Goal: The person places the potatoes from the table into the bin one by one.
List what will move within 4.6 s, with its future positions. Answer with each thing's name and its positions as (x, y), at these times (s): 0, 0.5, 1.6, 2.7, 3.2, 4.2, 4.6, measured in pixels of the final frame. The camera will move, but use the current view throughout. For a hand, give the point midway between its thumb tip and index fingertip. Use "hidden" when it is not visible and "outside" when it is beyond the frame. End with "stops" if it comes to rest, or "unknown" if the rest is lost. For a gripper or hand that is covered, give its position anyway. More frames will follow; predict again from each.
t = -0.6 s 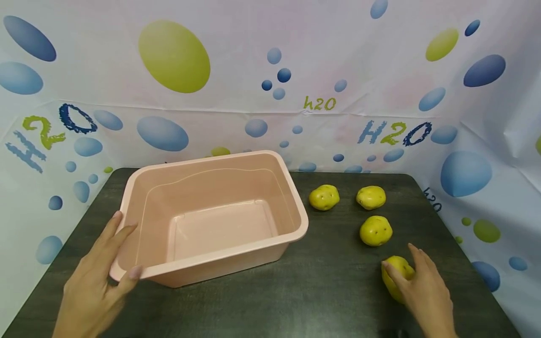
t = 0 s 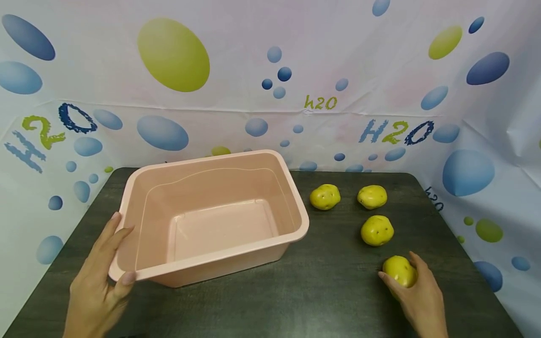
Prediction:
yellow potato: (399, 273) (397, 272) (393, 264) (369, 226) (341, 206) (277, 191) (252, 179)
right hand: (397, 262) (393, 264) (388, 254) (359, 216) (328, 200) (262, 188) (236, 179)

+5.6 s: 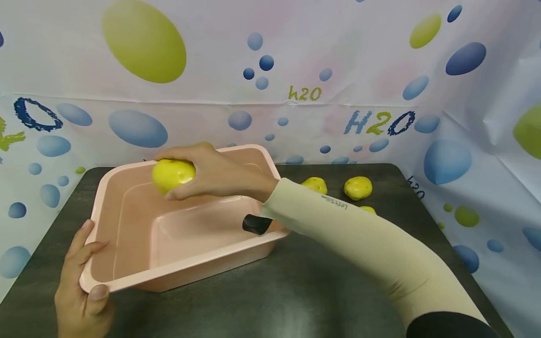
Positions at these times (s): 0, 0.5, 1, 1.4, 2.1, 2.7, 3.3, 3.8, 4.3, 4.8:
yellow potato: (174, 176) (150, 196) (144, 205) (143, 206) (195, 249) stops
right hand: (157, 179) (131, 200) (127, 212) (126, 215) (132, 222) (135, 218) (158, 201) (196, 188) (241, 174) (285, 168)

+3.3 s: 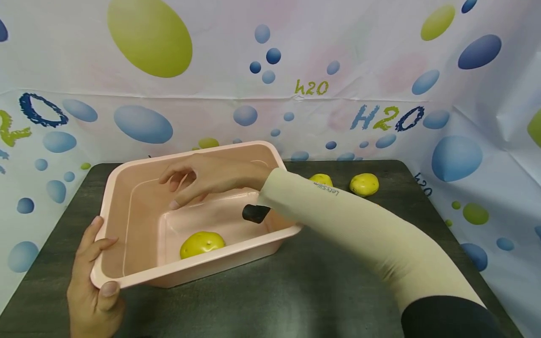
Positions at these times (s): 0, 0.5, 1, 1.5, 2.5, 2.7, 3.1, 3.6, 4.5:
right hand: (164, 197) (203, 185) (248, 170) (292, 164) (353, 175) (357, 178) (365, 192) (374, 199) (367, 208)

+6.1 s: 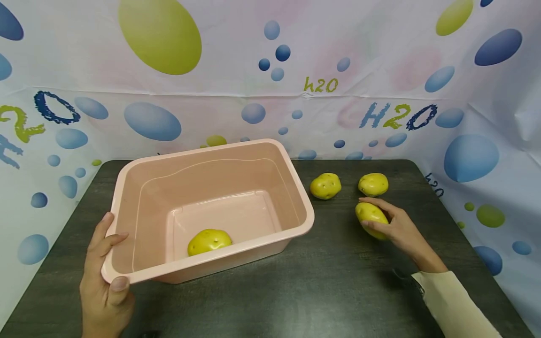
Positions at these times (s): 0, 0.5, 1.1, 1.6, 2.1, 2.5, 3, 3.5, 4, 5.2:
yellow potato: (372, 220) (364, 200) (341, 178) (323, 169) (296, 159) (278, 152) (258, 158) (228, 160) (201, 156) (177, 176)
right hand: (362, 208) (352, 192) (326, 174) (307, 167) (277, 157) (258, 149) (233, 148) (202, 147) (180, 155) (153, 177)

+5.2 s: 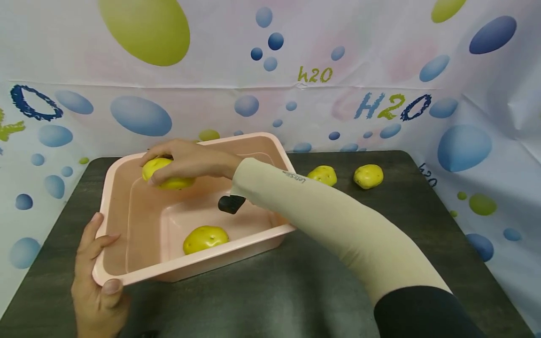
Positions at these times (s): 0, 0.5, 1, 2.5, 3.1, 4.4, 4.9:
yellow potato: (167, 173) (160, 183) (169, 237) stops
right hand: (143, 175) (138, 191) (137, 195) (199, 167) (255, 149) (357, 157) (377, 164)

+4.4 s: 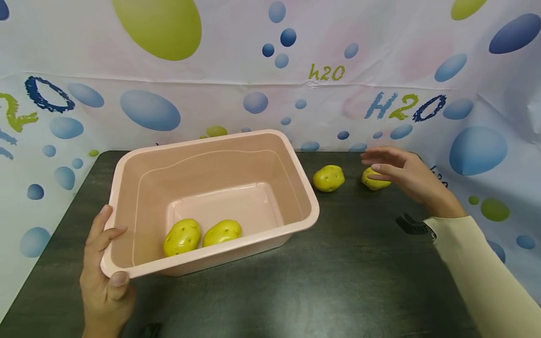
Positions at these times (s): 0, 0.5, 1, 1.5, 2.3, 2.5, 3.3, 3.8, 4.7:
yellow potato: (376, 178) (376, 178) (376, 178) (375, 176) (369, 178) (368, 178) (363, 164) (360, 159) (347, 151)
right hand: (367, 158) (387, 165) (389, 167) (374, 166) (362, 176) (361, 175) (354, 159) (351, 153) (334, 145)

